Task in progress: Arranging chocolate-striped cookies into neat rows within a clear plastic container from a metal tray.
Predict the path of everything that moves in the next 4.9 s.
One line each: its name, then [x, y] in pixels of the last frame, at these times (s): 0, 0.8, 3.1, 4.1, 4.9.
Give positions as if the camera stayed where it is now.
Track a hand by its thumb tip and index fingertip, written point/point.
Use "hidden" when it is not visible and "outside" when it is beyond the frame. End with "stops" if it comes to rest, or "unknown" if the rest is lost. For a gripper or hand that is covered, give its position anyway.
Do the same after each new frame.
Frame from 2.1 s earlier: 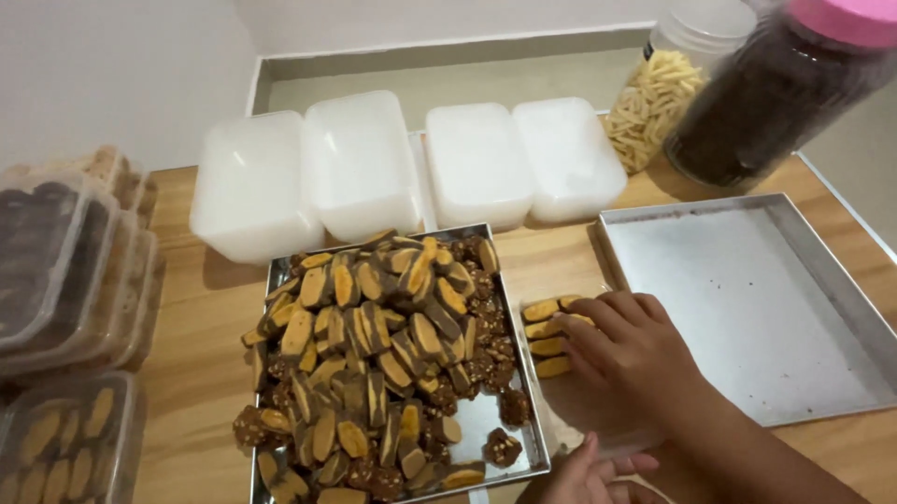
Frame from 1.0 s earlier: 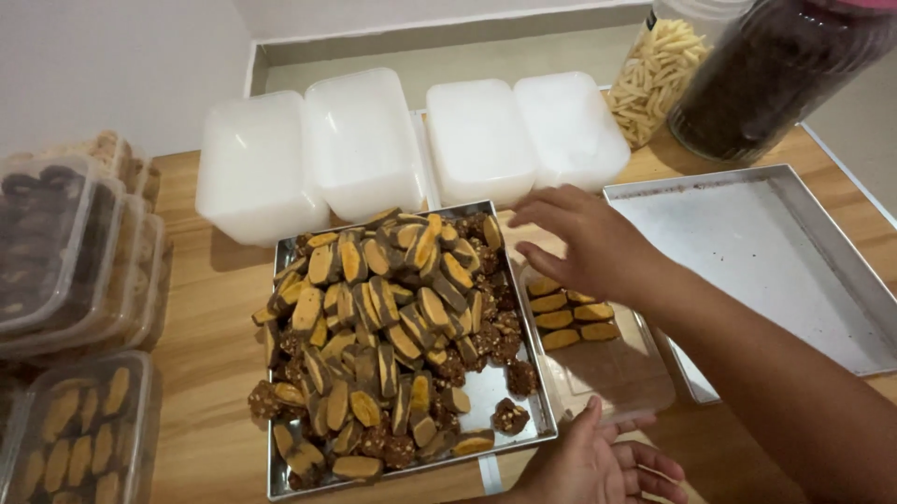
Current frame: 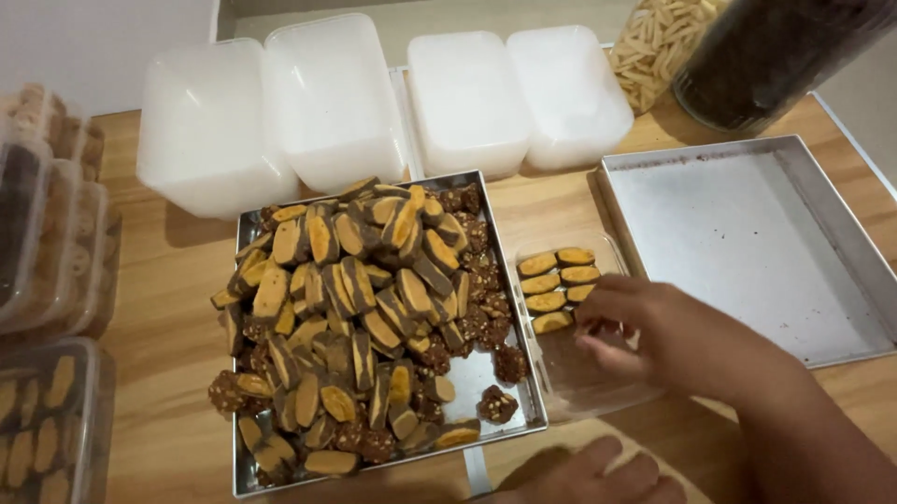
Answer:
chocolate-striped cookie: [589, 328] hidden [556, 339] stops
chocolate-striped cookie: [442, 388] [442, 388] hidden [601, 333] [590, 332]
left hand: outside/[647, 502] [645, 456]/[636, 462] [710, 464]/[726, 434] [629, 463]/[644, 433] [626, 472]/[645, 435]
right hand: [578, 346]/[578, 337] [566, 358]/[556, 344] [451, 396]/[440, 384] [611, 350]/[618, 340] [602, 345]/[592, 332]

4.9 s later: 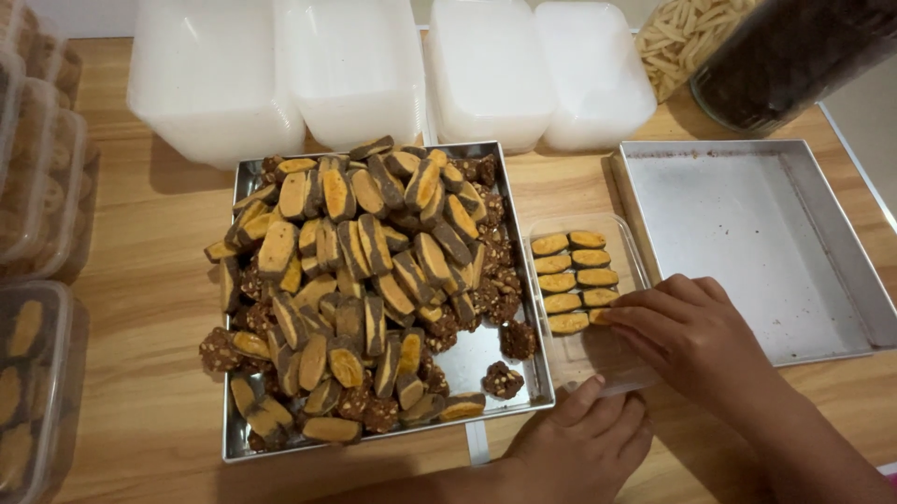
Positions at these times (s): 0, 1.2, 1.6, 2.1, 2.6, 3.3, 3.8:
chocolate-striped cookie: [422, 183] [422, 183] [424, 188] [590, 319] [582, 345] [578, 346] [568, 346]
left hand: [625, 455]/[644, 421] [621, 452]/[637, 437] [621, 458]/[639, 441] [627, 471]/[631, 440] outside/[639, 422] outside/[646, 414] outside/[647, 415]
right hand: [614, 329]/[606, 316] [447, 223]/[435, 186] [412, 216]/[406, 161] [582, 339]/[596, 328] [588, 359]/[602, 340] [590, 360]/[586, 347] [582, 357]/[577, 346]

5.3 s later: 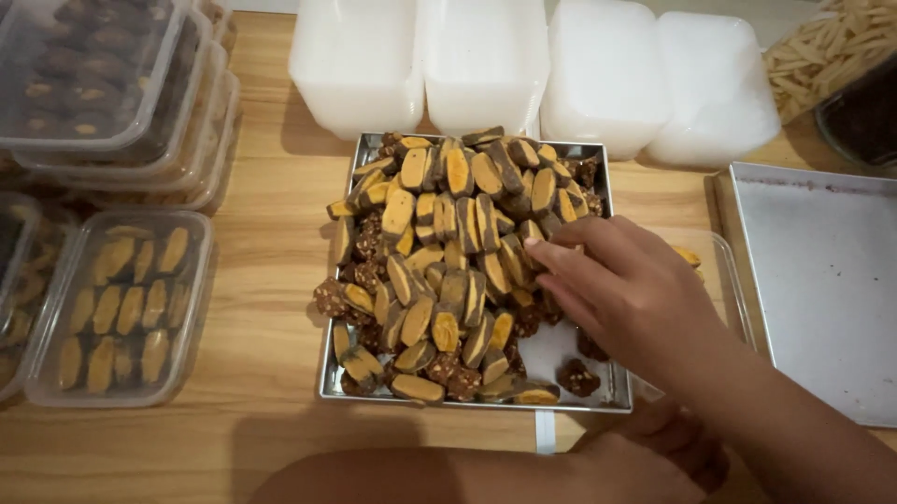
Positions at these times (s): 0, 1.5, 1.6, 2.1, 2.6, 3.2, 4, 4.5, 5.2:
chocolate-striped cookie: [531, 238] [705, 363] [701, 365] [696, 365] [698, 359] [705, 355] stops
chocolate-striped cookie: hidden [543, 240] [543, 240] [543, 240] [543, 240] [543, 240] [547, 239] [638, 278] [666, 383]
left hand: [680, 496]/[707, 462] outside/[725, 451] outside/[723, 451] outside/[724, 451] outside/[722, 449] outside/[725, 449] [685, 488]/[706, 463] outside/[712, 449] outside/[733, 475]
right hand: [542, 277]/[533, 252] [733, 381]/[719, 349] [732, 383]/[715, 352] [711, 387]/[705, 366] [709, 377]/[703, 358] [682, 367]/[696, 340] [559, 269]/[571, 248] [674, 301]/[670, 287] [696, 402]/[682, 384]

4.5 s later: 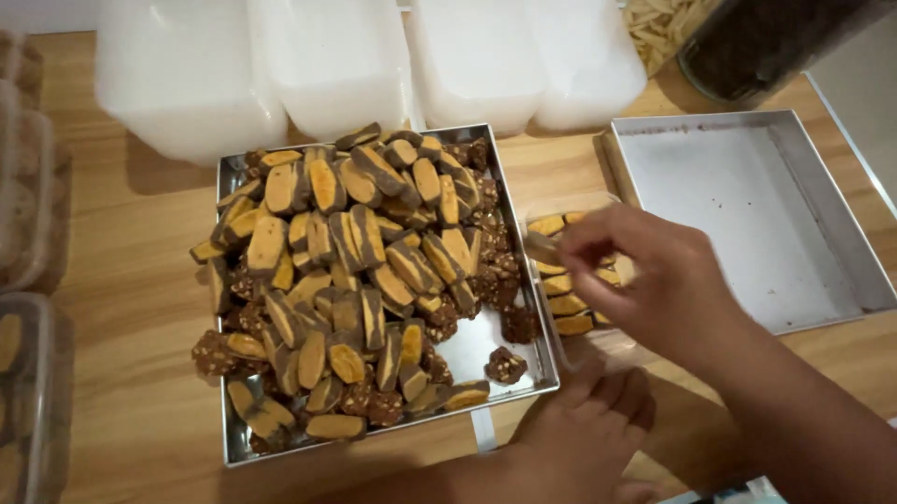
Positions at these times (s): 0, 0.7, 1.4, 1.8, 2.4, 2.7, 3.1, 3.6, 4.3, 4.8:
chocolate-striped cookie: [544, 249] [591, 342] [586, 350] [581, 346] stops
chocolate-striped cookie: [440, 258] [440, 258] [440, 258] [440, 258] [440, 258] [440, 258] [440, 258] [440, 258] [442, 257] [589, 275]
left hand: [653, 497]/[640, 394] [672, 495]/[659, 415] [663, 497]/[659, 415] [662, 494]/[659, 416] [660, 493]/[659, 411] [658, 494]/[659, 412] [658, 494]/[659, 413] [657, 491]/[660, 412] [635, 453]/[649, 425] [654, 486]/[652, 424]
right hand: [570, 268]/[562, 256] [615, 357]/[600, 343] [638, 364]/[595, 364] [643, 363]/[590, 349] [653, 369]/[598, 361] [649, 372]/[592, 356] [645, 370]/[591, 355] [638, 353]/[590, 338] [450, 294]/[448, 266] [604, 297]/[609, 279]

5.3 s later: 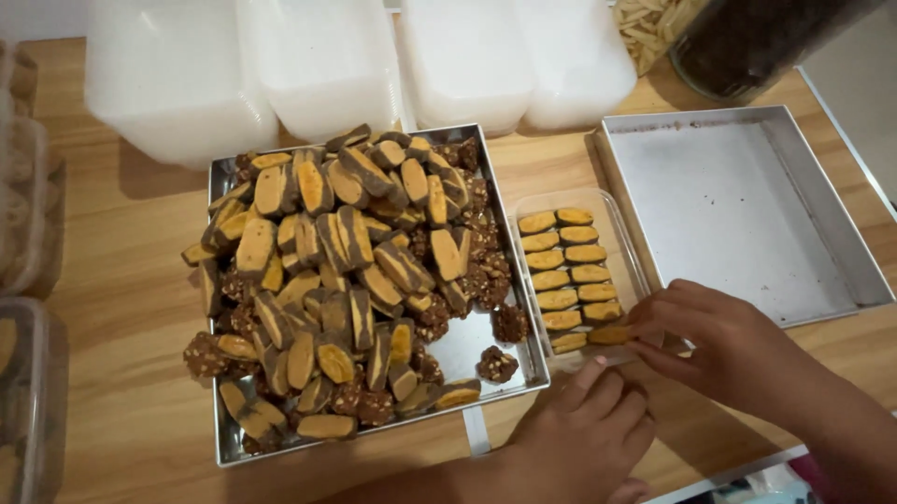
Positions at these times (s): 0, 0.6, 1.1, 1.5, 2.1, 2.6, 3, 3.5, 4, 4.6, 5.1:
left hand: [650, 489]/[639, 412] [647, 488]/[644, 411] [649, 491]/[643, 407] [649, 491]/[646, 407] [648, 490]/[647, 407] [653, 488]/[648, 404] [649, 489]/[651, 407] [646, 488]/[650, 409] [648, 489]/[649, 407] [645, 492]/[648, 408] [647, 404]/[633, 397]
right hand: [636, 350]/[634, 341] [625, 344]/[623, 336] [617, 344]/[625, 342] [617, 357]/[588, 347] [645, 354]/[598, 355] [609, 366]/[587, 365] [613, 369]/[568, 352] [618, 372]/[582, 364] [636, 372]/[582, 362] [618, 378]/[577, 365] [634, 329]/[616, 319]

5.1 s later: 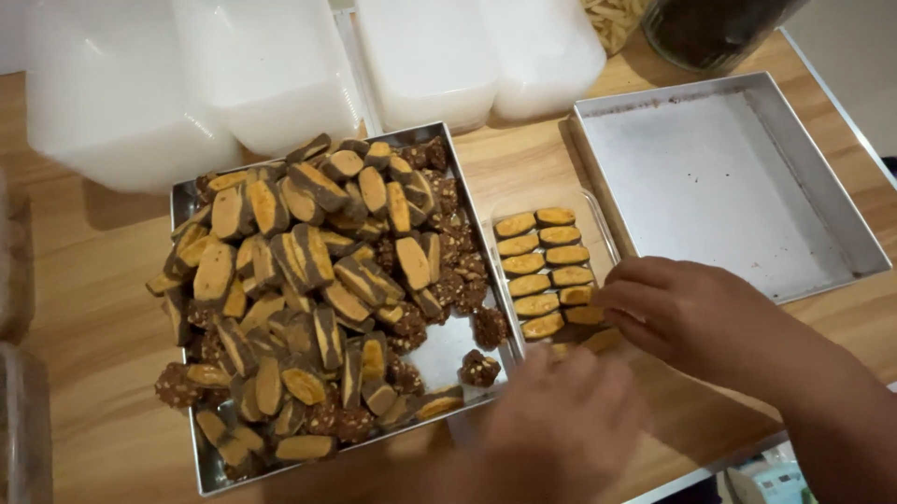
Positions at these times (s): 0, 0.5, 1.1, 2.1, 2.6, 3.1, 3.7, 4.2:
chocolate-striped cookie: hidden hidden hidden hidden hidden [378, 273] [383, 277] [546, 264]
left hand: [624, 404]/[611, 397] [557, 371]/[550, 385] [550, 378]/[540, 399] [428, 261]/[377, 243] [456, 241]/[444, 259] [677, 424]/[686, 432] [661, 453]/[674, 448] [652, 430]/[651, 458]
right hand: [614, 323]/[596, 313] [607, 376]/[598, 357] [611, 363]/[606, 352] [651, 292]/[627, 271] [625, 287]/[622, 278] [530, 275]/[503, 263] [397, 289]/[384, 262] [559, 287]/[557, 274]

